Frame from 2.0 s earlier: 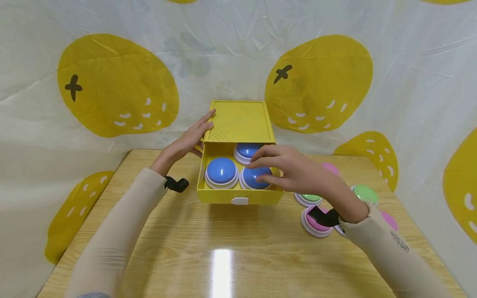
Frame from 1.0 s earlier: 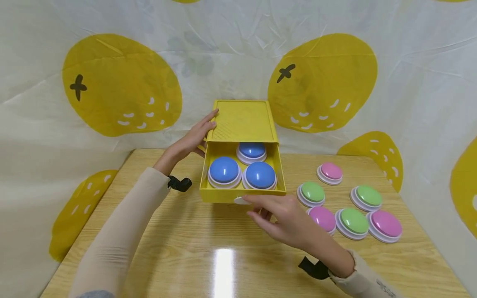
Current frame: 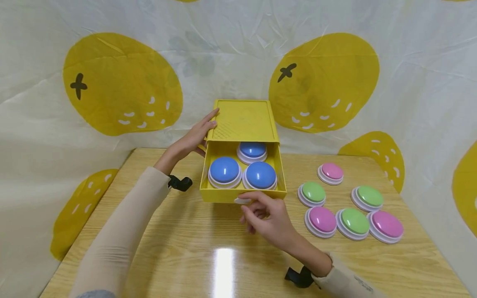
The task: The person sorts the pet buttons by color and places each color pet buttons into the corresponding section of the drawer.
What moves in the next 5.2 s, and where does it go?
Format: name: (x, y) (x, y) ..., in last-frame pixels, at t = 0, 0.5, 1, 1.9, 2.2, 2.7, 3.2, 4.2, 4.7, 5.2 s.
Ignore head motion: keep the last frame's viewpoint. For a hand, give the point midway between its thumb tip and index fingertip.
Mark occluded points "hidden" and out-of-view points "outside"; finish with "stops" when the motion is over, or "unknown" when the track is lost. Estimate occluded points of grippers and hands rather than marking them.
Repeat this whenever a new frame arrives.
yellow top drawer: (244, 178) (243, 178) (243, 175) (243, 167) (243, 165) (242, 161) (242, 157) (243, 152) stops
right hand: (245, 206) (244, 204) (243, 196) (244, 179) (243, 174) (244, 169) (243, 162) (243, 153) (244, 149) (247, 153)

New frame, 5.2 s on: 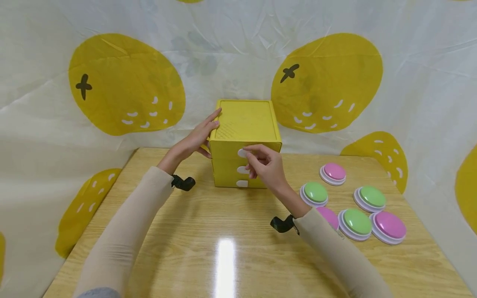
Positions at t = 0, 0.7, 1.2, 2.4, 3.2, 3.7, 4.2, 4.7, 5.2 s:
yellow middle drawer: (244, 169) (244, 169) (244, 168) (243, 175) (244, 182) (244, 186) (244, 190) stops
right hand: (249, 153) (248, 171) (247, 169) (246, 185) (247, 199) (249, 207) (248, 216) (249, 219) (248, 220)

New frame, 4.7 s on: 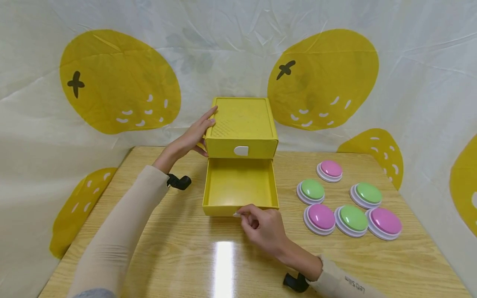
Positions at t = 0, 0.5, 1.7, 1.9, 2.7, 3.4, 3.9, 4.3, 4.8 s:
right hand: (246, 217) (245, 218) (306, 163) (323, 153) (337, 157) (331, 166) stops

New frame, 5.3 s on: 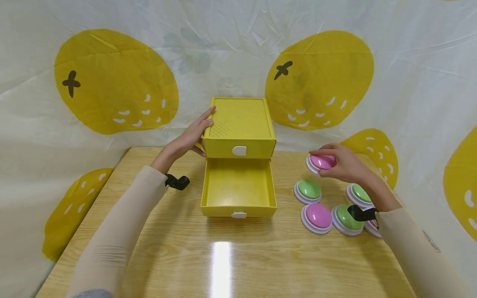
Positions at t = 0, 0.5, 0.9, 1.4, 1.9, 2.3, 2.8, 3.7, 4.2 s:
pink pet button: (321, 162) (302, 161) (274, 169) (241, 178) (228, 185) (224, 187) stops
right hand: (320, 163) (302, 166) (275, 176) (241, 185) (228, 190) (225, 191) (223, 192) (232, 187) (266, 181)

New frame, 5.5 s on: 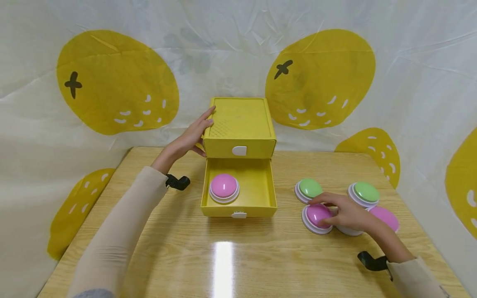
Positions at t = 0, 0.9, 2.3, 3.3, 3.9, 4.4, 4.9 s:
pink pet button: (317, 218) (318, 216) (281, 180) (258, 177) (254, 179) stops
right hand: (319, 214) (319, 217) (281, 183) (258, 178) (253, 181) stops

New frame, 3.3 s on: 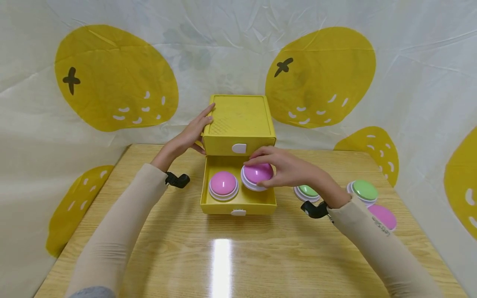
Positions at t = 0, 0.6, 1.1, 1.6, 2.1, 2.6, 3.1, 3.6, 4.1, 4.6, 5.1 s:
pink pet button: (257, 175) (253, 177) (252, 178) (251, 178) (251, 177) (248, 169) stops
right hand: (257, 176) (253, 180) (252, 180) (252, 178) (257, 180) (254, 172) (252, 169) (256, 171) (291, 170) (333, 181) (367, 196)

